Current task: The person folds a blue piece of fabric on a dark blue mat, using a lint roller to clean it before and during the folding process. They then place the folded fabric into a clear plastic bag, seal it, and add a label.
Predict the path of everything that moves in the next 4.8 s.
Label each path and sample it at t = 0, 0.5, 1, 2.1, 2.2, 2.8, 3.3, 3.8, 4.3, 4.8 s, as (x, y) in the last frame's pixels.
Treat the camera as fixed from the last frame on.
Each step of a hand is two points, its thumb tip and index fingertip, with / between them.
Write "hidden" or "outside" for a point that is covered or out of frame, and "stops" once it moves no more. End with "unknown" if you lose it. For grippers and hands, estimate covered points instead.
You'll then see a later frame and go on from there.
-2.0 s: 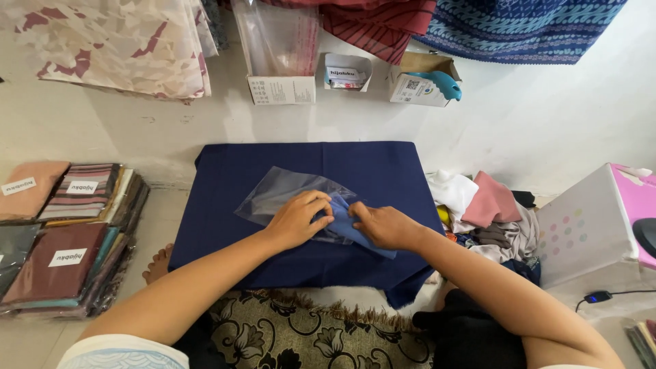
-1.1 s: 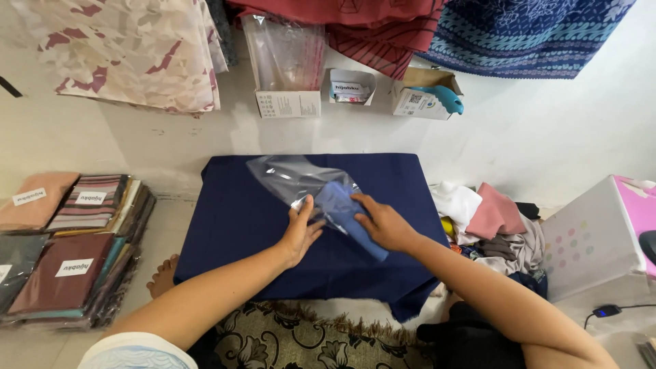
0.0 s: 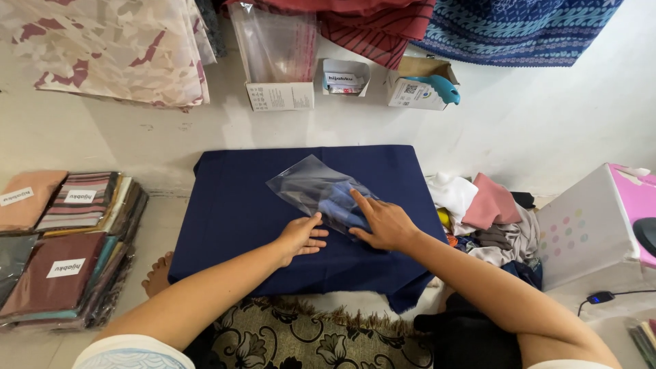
folded blue fabric: (348, 209) (355, 218) (367, 220) (337, 202) (334, 199) (347, 214) (322, 204) (306, 196) (306, 194) (318, 196)
left hand: (317, 213)/(319, 224) (318, 216)/(317, 226) (343, 220)/(342, 212) (357, 233)/(362, 204) (356, 233)/(362, 204) (346, 219)/(351, 198) (346, 220)/(350, 198) (348, 221)/(353, 198) (349, 219)/(355, 197) (308, 178)/(305, 159)
right hand: (352, 231)/(354, 189) (360, 246)/(358, 233) (370, 261)/(352, 232) (340, 243)/(342, 218) (338, 242)/(340, 218) (373, 254)/(360, 233) (360, 246)/(344, 227) (348, 242)/(341, 229) (346, 235)/(341, 227) (358, 225)/(342, 214)

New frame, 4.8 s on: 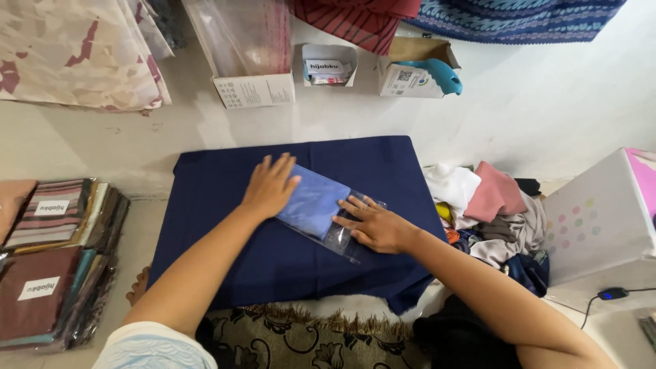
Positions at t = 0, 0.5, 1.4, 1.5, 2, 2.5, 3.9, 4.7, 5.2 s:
folded blue fabric: (308, 200) (310, 211) (313, 217) (313, 219) (316, 217) (312, 212) (319, 218) stops
clear plastic bag: (318, 206) (328, 211) (325, 217) (325, 219) (325, 216) (328, 212) (329, 219) stops
left hand: (297, 179)/(293, 158) (295, 211)/(266, 190) (309, 227)/(298, 196) (309, 228)/(299, 198) (309, 224)/(298, 196) (276, 193)/(276, 184) (322, 228)/(310, 198) stops
right hand: (353, 231)/(334, 219) (368, 191)/(366, 185) (319, 231)/(338, 194) (319, 232)/(338, 196) (330, 206)/(340, 184) (373, 182)/(371, 180) (331, 231)/(342, 194) (335, 92)/(326, 82) (326, 79)/(318, 65)

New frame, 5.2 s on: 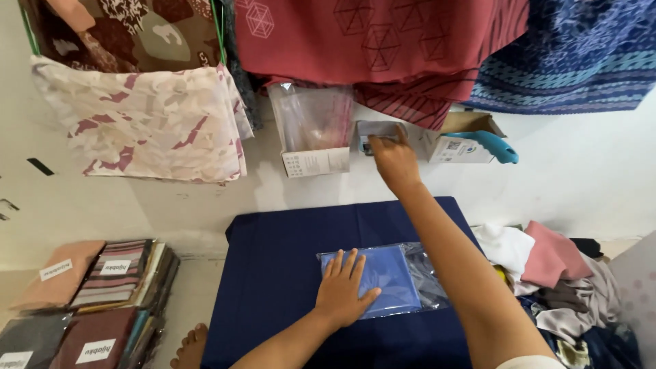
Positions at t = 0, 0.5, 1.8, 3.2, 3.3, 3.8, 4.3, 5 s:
white hijabku label: (377, 138) (404, 138) (460, 288) (419, 264) (420, 264) (413, 269) (408, 259) (396, 281)
right hand: (380, 147)/(373, 136) (396, 148)/(394, 146) (470, 282)/(469, 267) (422, 257)/(425, 248) (422, 259)/(424, 249) (418, 263)/(418, 257) (415, 250)/(412, 249) (406, 274)/(405, 271)

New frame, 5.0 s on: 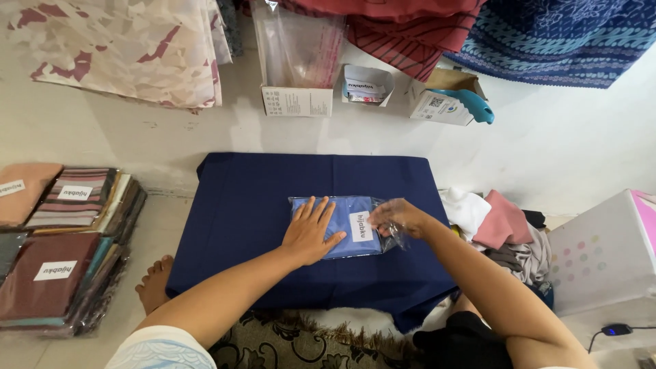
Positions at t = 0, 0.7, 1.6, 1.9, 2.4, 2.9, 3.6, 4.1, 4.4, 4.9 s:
folded blue fabric: (337, 225) (336, 226) (339, 228) (342, 227) (341, 227) (338, 228) (356, 192) (371, 155) (352, 214) (351, 219)
clear plastic bag: (346, 225) (343, 226) (348, 226) (357, 226) (357, 226) (354, 225) (364, 180) (372, 151) (353, 227) (351, 223)
white hijabku label: (361, 227) (343, 222) (338, 226) (339, 224) (338, 224) (335, 221) (352, 221) hidden hidden hidden
left hand: (342, 232)/(330, 205) (343, 231)/(332, 204) (343, 235)/(332, 207) (346, 235)/(334, 206) (349, 225)/(335, 204) (374, 197)/(364, 197) (347, 159)/(344, 148) (338, 151)/(330, 150) (322, 256)/(321, 252) (323, 262)/(317, 261)
right hand: (371, 220)/(371, 218) (357, 217)/(354, 213) (370, 213)/(366, 214) (403, 214)/(400, 208) (414, 231)/(416, 213) (430, 228)/(428, 217) (408, 184)/(418, 152) (408, 150)/(411, 145) (391, 252)/(389, 254) (393, 261)/(392, 260)

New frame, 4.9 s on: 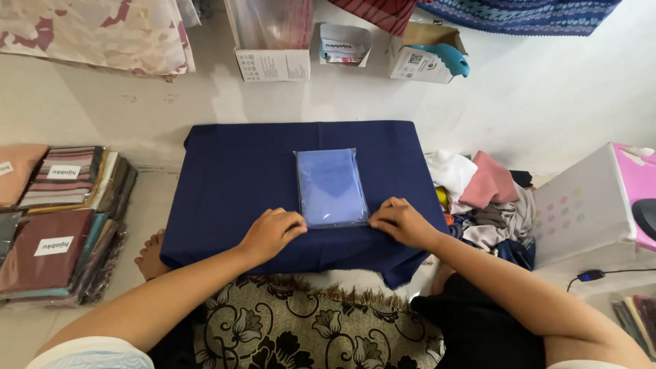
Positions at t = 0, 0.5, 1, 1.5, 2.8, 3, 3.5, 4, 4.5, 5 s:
left hand: (305, 229)/(300, 229) (300, 219)/(297, 214) (300, 218)/(297, 213) (301, 220)/(296, 215) (338, 184)/(320, 159) stops
right hand: (373, 224)/(372, 224) (369, 209)/(366, 205) (336, 188)/(337, 163) (318, 191)/(329, 159) (323, 195)/(327, 162) stops

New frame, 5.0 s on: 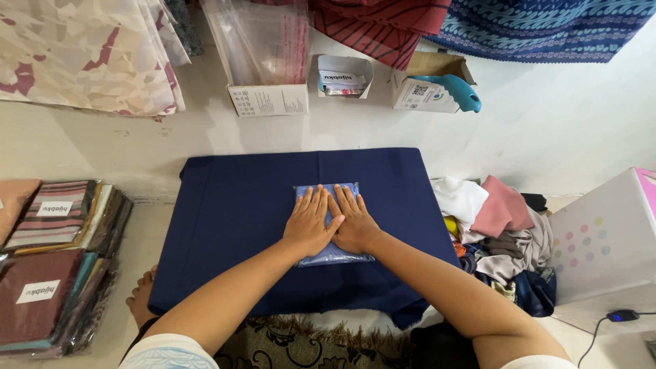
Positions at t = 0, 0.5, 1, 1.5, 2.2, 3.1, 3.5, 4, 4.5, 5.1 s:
folded blue fabric: (331, 222) (331, 223) (332, 223) (331, 222) (331, 223) (330, 226) (333, 220) (328, 205) (349, 219) (344, 221)
clear plastic bag: (331, 222) (331, 223) (332, 223) (331, 222) (331, 223) (330, 226) (333, 220) (328, 205) (349, 219) (344, 221)
left hand: (341, 217)/(322, 192) (342, 217)/(323, 193) (337, 212)/(327, 189) (331, 210)/(326, 190) (328, 216)/(328, 192) (322, 210)/(325, 187) (328, 266)/(323, 247) (318, 227)/(312, 224) (318, 201)/(300, 172) (341, 213)/(336, 187)
right hand: (326, 229)/(329, 195) (325, 229)/(329, 195) (334, 214)/(332, 191) (335, 212)/(335, 188) (331, 214)/(338, 192) (330, 217)/(338, 193) (329, 212)/(338, 187) (349, 232)/(349, 220) (362, 187)/(372, 177) (346, 211)/(350, 186)

